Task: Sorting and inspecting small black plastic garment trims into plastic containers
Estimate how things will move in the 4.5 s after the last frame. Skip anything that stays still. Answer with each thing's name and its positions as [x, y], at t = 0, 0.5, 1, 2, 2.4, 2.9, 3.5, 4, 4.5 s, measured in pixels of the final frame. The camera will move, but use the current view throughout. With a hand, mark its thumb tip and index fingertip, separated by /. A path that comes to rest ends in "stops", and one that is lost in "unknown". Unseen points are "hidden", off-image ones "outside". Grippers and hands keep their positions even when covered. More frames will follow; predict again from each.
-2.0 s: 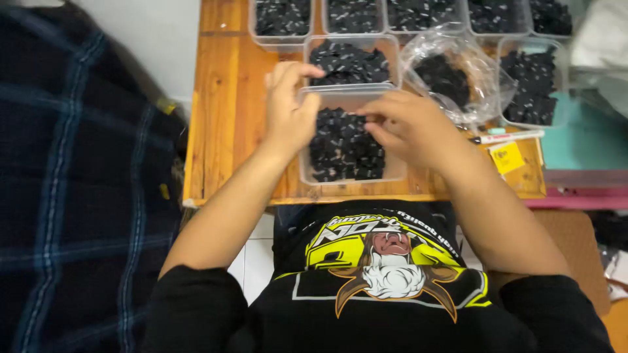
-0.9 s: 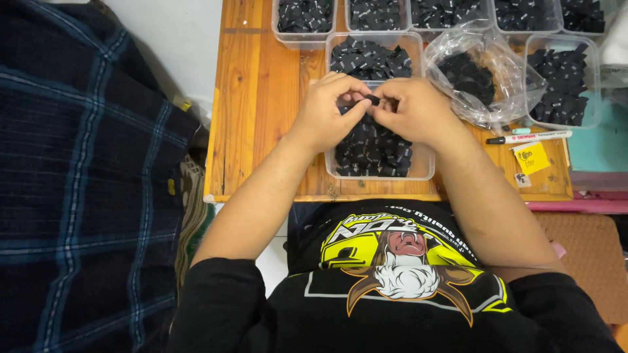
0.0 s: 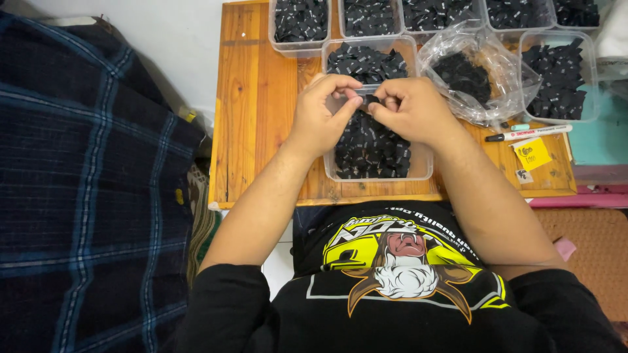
small black garment trim: hidden [364, 105] [371, 85] hidden hidden hidden hidden hidden hidden
small black garment trim: hidden hidden hidden hidden hidden hidden hidden [365, 117] [364, 97]
left hand: [361, 97]/[361, 86] [350, 68]/[349, 69] [363, 81]/[369, 81] [354, 72]/[356, 35] [362, 98]/[369, 93] [364, 90]/[368, 91] [356, 70]/[359, 67] [359, 75]/[367, 71] [367, 107]/[367, 89]
right hand: [373, 107]/[378, 104] [368, 111]/[369, 112] [375, 92]/[387, 106] [371, 131]/[372, 127] [370, 102]/[371, 102] [376, 99]/[373, 99] [362, 130]/[371, 126] [369, 121]/[363, 115] [371, 97]/[367, 92]

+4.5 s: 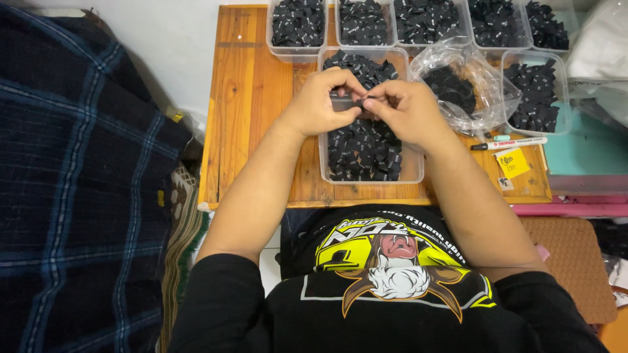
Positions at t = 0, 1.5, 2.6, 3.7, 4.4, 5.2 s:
left hand: [362, 113]/[364, 96] [360, 102]/[361, 94] [355, 86]/[362, 80] [346, 60]/[346, 62] [326, 69]/[343, 83] [337, 78]/[343, 76]
right hand: [366, 104]/[363, 99] [373, 104]/[373, 94] [366, 106]/[375, 86] [368, 105]/[374, 105] [360, 76]/[343, 85] [386, 87]/[372, 86]

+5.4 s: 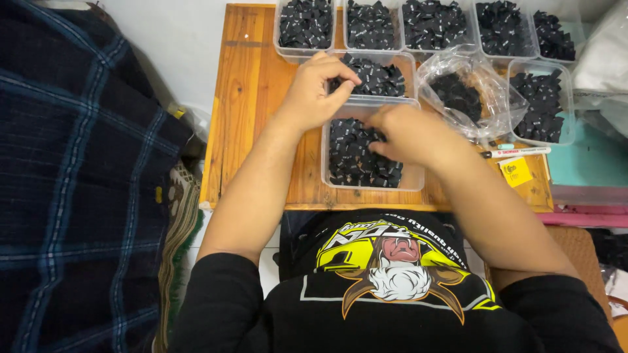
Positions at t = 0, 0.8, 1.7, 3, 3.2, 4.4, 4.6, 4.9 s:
left hand: [352, 82]/[359, 85] [324, 156]/[324, 179] [391, 145]/[366, 153] [364, 120]/[366, 112] [359, 109]/[364, 99] [361, 74]/[369, 72] [365, 89]/[372, 86] [363, 88]/[368, 86]
right hand: [373, 148]/[365, 128] [358, 150]/[356, 140] [355, 154]/[348, 139] [370, 131]/[374, 129] [370, 132]/[372, 129] [368, 145]/[370, 146] [369, 133]/[366, 125] [367, 147]/[349, 141]

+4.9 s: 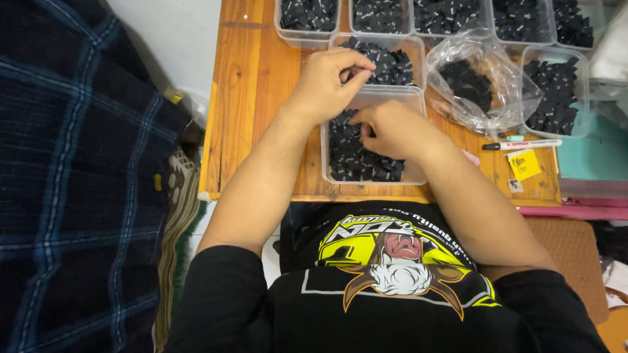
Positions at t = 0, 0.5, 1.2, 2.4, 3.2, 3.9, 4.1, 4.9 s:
small black garment trim: hidden [360, 113] [367, 101] hidden hidden hidden hidden hidden
left hand: [368, 72]/[374, 70] [366, 83]/[376, 84] [361, 106]/[363, 98] [362, 67]/[362, 67] [375, 97]/[383, 89] [379, 109]/[389, 92] [377, 113]/[388, 90] [356, 64]/[368, 52]
right hand: [370, 135]/[351, 129] [362, 119]/[364, 114] [371, 106]/[371, 97] [387, 98]/[388, 85] [381, 119]/[382, 113] [383, 111]/[393, 89] [381, 115]/[393, 85] [375, 133]/[377, 128]

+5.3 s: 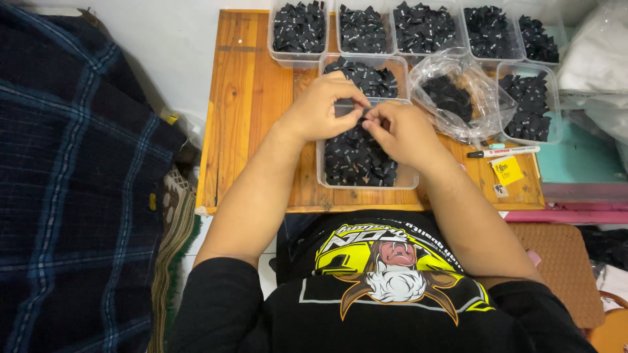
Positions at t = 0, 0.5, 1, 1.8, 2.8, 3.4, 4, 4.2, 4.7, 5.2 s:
small black garment trim: hidden hidden hidden hidden hidden hidden hidden [361, 120] [367, 110] [370, 107]
left hand: [365, 113]/[366, 110] [364, 110]/[366, 100] [352, 86]/[361, 70] [356, 94]/[367, 90] [369, 117]/[366, 115] [358, 90]/[355, 97] [353, 79]/[356, 71] [362, 107]/[365, 106] stops
right hand: [366, 127]/[367, 123] [367, 125]/[370, 120] [363, 133]/[367, 127] [365, 143]/[368, 131] [374, 115]/[374, 88] [368, 121]/[378, 96] [363, 142]/[366, 140] [365, 130]/[366, 127] [372, 115]/[371, 112] [371, 113]/[374, 112]

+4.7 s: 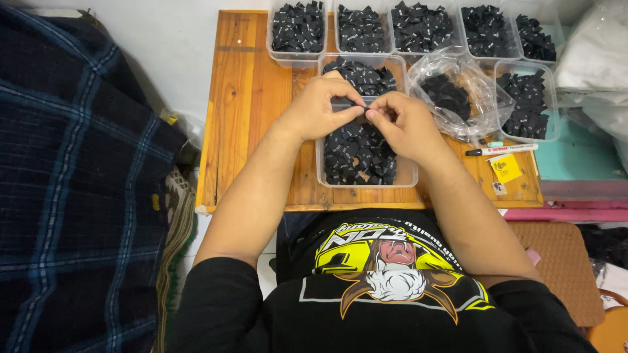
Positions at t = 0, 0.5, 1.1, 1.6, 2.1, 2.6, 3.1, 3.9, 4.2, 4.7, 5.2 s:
small black garment trim: hidden hidden hidden hidden hidden hidden hidden hidden [358, 121] [365, 110] [365, 108]
left hand: [362, 111]/[362, 106] [361, 107]/[364, 103] [363, 114]/[362, 103] [356, 95]/[359, 81] [343, 83]/[355, 74] [351, 87]/[359, 85] [364, 113]/[363, 107] [338, 80]/[334, 71] [357, 96]/[361, 94] [364, 116]/[362, 104] [361, 112]/[361, 105]
right hand: [370, 114]/[370, 111] [369, 113]/[372, 111] [371, 111]/[372, 106] [369, 115]/[368, 113] [364, 144]/[370, 138] [368, 131]/[358, 126] [374, 109]/[380, 91] [364, 142]/[369, 137] [364, 127]/[364, 121] [370, 113]/[369, 107] [370, 109]/[367, 107]

